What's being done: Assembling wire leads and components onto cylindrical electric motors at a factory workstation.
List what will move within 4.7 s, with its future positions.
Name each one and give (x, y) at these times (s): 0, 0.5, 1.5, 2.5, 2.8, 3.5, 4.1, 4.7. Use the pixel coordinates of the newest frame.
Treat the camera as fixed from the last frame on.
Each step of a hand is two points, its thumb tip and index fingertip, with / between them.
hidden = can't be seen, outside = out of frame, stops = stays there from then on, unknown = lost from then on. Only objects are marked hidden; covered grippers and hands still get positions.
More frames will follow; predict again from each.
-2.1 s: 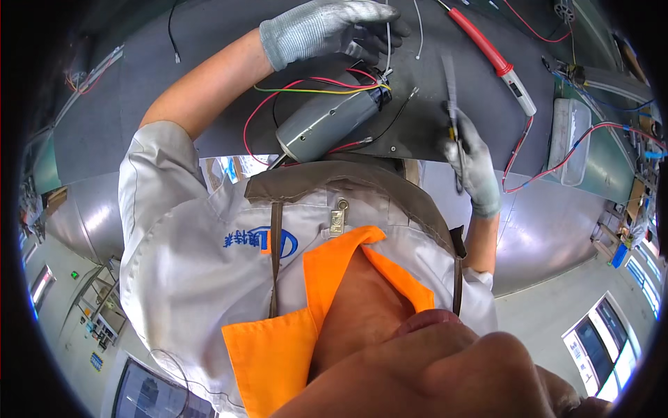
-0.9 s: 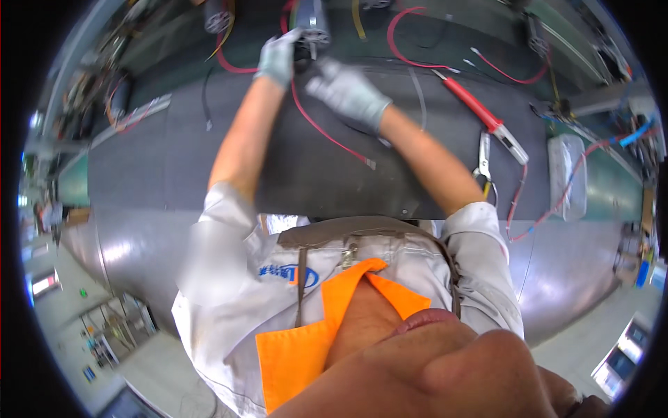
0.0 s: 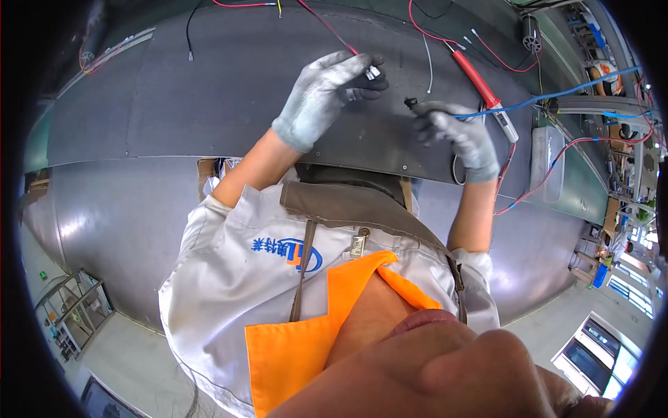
gray cylindrical motor with wire leads: hidden hidden hidden outside outside outside outside (367, 13)
red and gray test probe: (483, 91) (483, 91) (470, 78) (505, 95) (515, 102) stops
blue test lead with black clip: (414, 106) (402, 77) (400, 79) (395, 80) (397, 70) hidden hidden hidden
left hand: (357, 59)/(373, 61) (363, 46)/(378, 50) (372, 52)/(383, 55) (373, 54)/(386, 59) (331, 38)/(334, 41) outside (344, 4)/outside outside
right hand: (433, 113)/(420, 109) (416, 81)/(399, 52) (490, 115)/(496, 94) (507, 129)/(519, 108) (472, 97)/(455, 79) outside outside (354, 70)/(383, 28)

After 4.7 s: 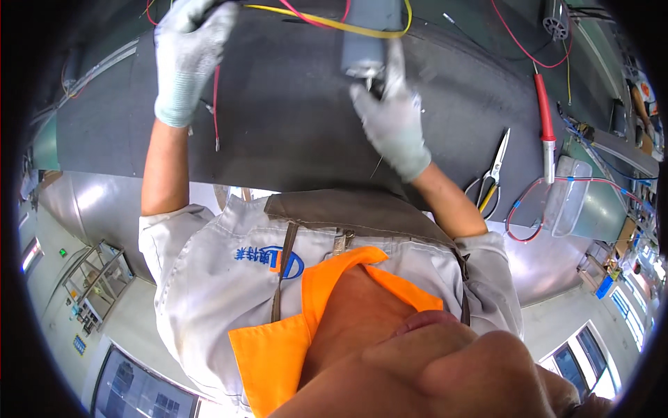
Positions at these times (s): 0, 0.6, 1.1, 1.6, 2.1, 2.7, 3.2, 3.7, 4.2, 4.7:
gray cylindrical motor with wire leads: (369, 31) (311, 93) (302, 94) (288, 82) (302, 106) (350, 161) (340, 159) (350, 159) (351, 161) (354, 164)
white zip tie: (399, 135) (399, 135) (399, 135) (399, 135) (388, 141) (386, 181) (330, 114) (370, 85) (375, 95) (375, 101)
left hand: (233, 4)/outside (251, 143)/(248, 102) (263, 63)/(274, 44) (281, 70)/(270, 71) (291, 67)/(273, 86) (352, 107)/(317, 127) (339, 99)/(325, 122) (352, 103)/(349, 94) (354, 105)/(357, 94) (372, 112)/(372, 96)
right hand: (358, 91)/(395, 36) (378, 133)/(371, 110) (318, 133)/(298, 102) (234, 157)/(229, 149) (421, 115)/(405, 93) (426, 149)/(422, 139) (364, 147)/(369, 135) (394, 110)/(391, 88) (393, 99)/(391, 62) (388, 96)/(379, 83)

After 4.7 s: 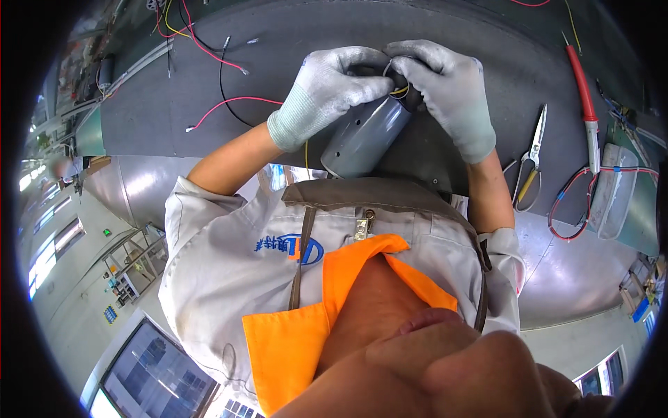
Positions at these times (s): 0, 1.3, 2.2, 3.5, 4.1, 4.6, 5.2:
gray cylindrical motor with wire leads: (367, 132) (386, 143) stops
scissors with yellow grip: (533, 156) (533, 156) (506, 167) (515, 122) stops
white zip tie: (387, 69) (441, 97) (456, 77) hidden hidden hidden hidden
left hand: (386, 81)/(388, 67) (398, 124)/(401, 116) (459, 54)/(467, 66) outside (407, 66)/(425, 72) (445, 57)/(456, 62) (451, 60)/(468, 63)
right hand: (398, 63)/(390, 52) (478, 99)/(470, 113) (503, 184)/(522, 159) (425, 18)/outside (581, 100)/(575, 96) (493, 139)/(474, 122) (485, 131)/(471, 111)

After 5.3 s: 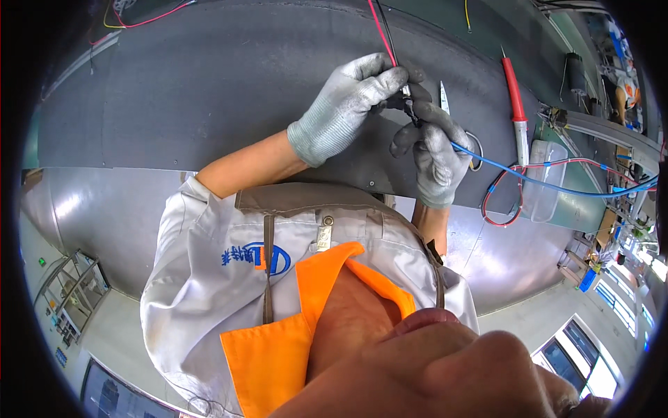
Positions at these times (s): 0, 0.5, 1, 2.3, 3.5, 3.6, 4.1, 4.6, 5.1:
gray cylindrical motor with wire leads: hidden hidden outside outside outside outside (355, 42) (341, 42) (333, 109)
red and gray test probe: (517, 108) (516, 98) (442, 13) (523, 101) stops
blue test lead with black clip: (411, 111) (382, 85) (361, 87) (321, 60) hidden hidden hidden hidden hidden
left hand: (403, 68)/(416, 74) (348, 46)/(375, 49) (323, 55)/(358, 49) (226, 35)/(227, 34) (346, 59)/(336, 49) (318, 144)/(313, 137) (343, 17)/outside outside/(318, 13) (315, 61)/(309, 62)
right hand: (426, 131)/(414, 109) (500, 120)/(523, 105) (478, 40)/(472, 30) (403, 100)/(378, 74) (387, 29)/outside (371, 67)/(362, 33) (399, 60)/(403, 29) (202, 196)/(200, 176) (575, 183)/(577, 177)

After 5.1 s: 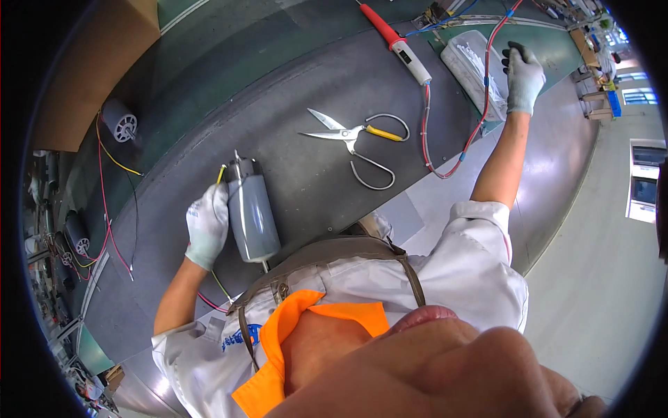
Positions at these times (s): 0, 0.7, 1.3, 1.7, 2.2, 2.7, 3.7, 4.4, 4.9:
gray cylindrical motor with wire leads: (250, 213) (270, 224) (242, 256) (239, 254) (241, 248) (245, 246) (272, 233) (280, 256) (270, 233)
scissors with yellow grip: (349, 136) (349, 136) (349, 136) (349, 136) (349, 136) (349, 136) (349, 136) (349, 136) (360, 159)
white zip tie: hidden hidden (263, 218) (229, 229) (239, 179) (244, 177) (278, 151) (261, 188) (291, 142)
left hand: (222, 187)/(222, 187) (240, 195)/(239, 216) (219, 203)/(226, 230) (217, 202)/(227, 217) (236, 193)/(236, 188) (243, 192)/(241, 188) (270, 193)/(267, 184) (274, 223)/(279, 201) (272, 170)/(275, 156)
right hand: (507, 49)/(503, 42) (494, 52)/(496, 50) (286, 183)/(274, 170) (266, 223)/(247, 225) (244, 177)/(230, 155) (246, 174)/(235, 150) (289, 120)/(287, 121) (218, 151)/(220, 158) (389, 192)/(380, 161)

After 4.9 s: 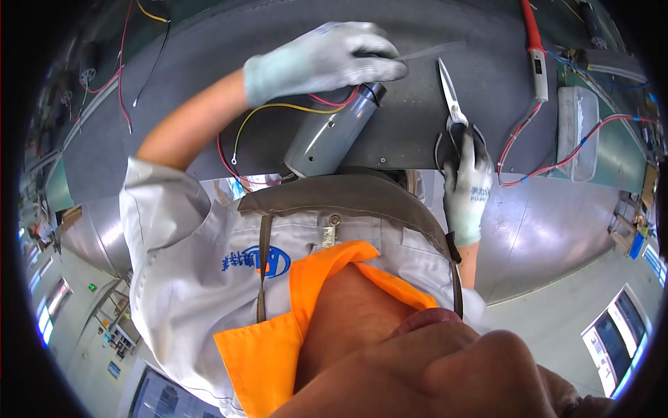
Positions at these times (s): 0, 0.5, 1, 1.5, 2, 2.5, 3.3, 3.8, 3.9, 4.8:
gray cylindrical motor with wire leads: (332, 131) (332, 131) (332, 131) (339, 39) hidden hidden hidden hidden hidden hidden
scissors with yellow grip: (457, 117) (430, 103) (449, 97) (462, 103) stops
red and gray test probe: (535, 46) (535, 46) (535, 46) (535, 46) (535, 46) (535, 46) (535, 46) (535, 46) (535, 46) outside
blue test lead with black clip: hidden hidden hidden hidden hidden (401, 78) (377, 60) (375, 63) (365, 62) (337, 54)
white zip tie: (417, 54) (371, 34) (191, 138) hidden hidden hidden hidden hidden hidden hidden
left hand: (379, 66)/(388, 55) (354, 8)/(381, 14) (211, 93)/(254, 71) (340, 34)/(323, 2) (256, 46)/(270, 38) (343, 36)/(366, 45) (332, 36)/(360, 33) (342, 42)/(362, 43) (338, 40)/(361, 41) (297, 35)/(318, 30)
right hand: (454, 163)/(468, 131) (430, 138)/(438, 95) (456, 119)/(458, 83) (361, 32)/(358, 38) (584, 83)/(585, 77) (393, 115)/(380, 93) (388, 75)/(379, 18) (381, 73)/(379, 19) (368, 74)/(373, 21) outside

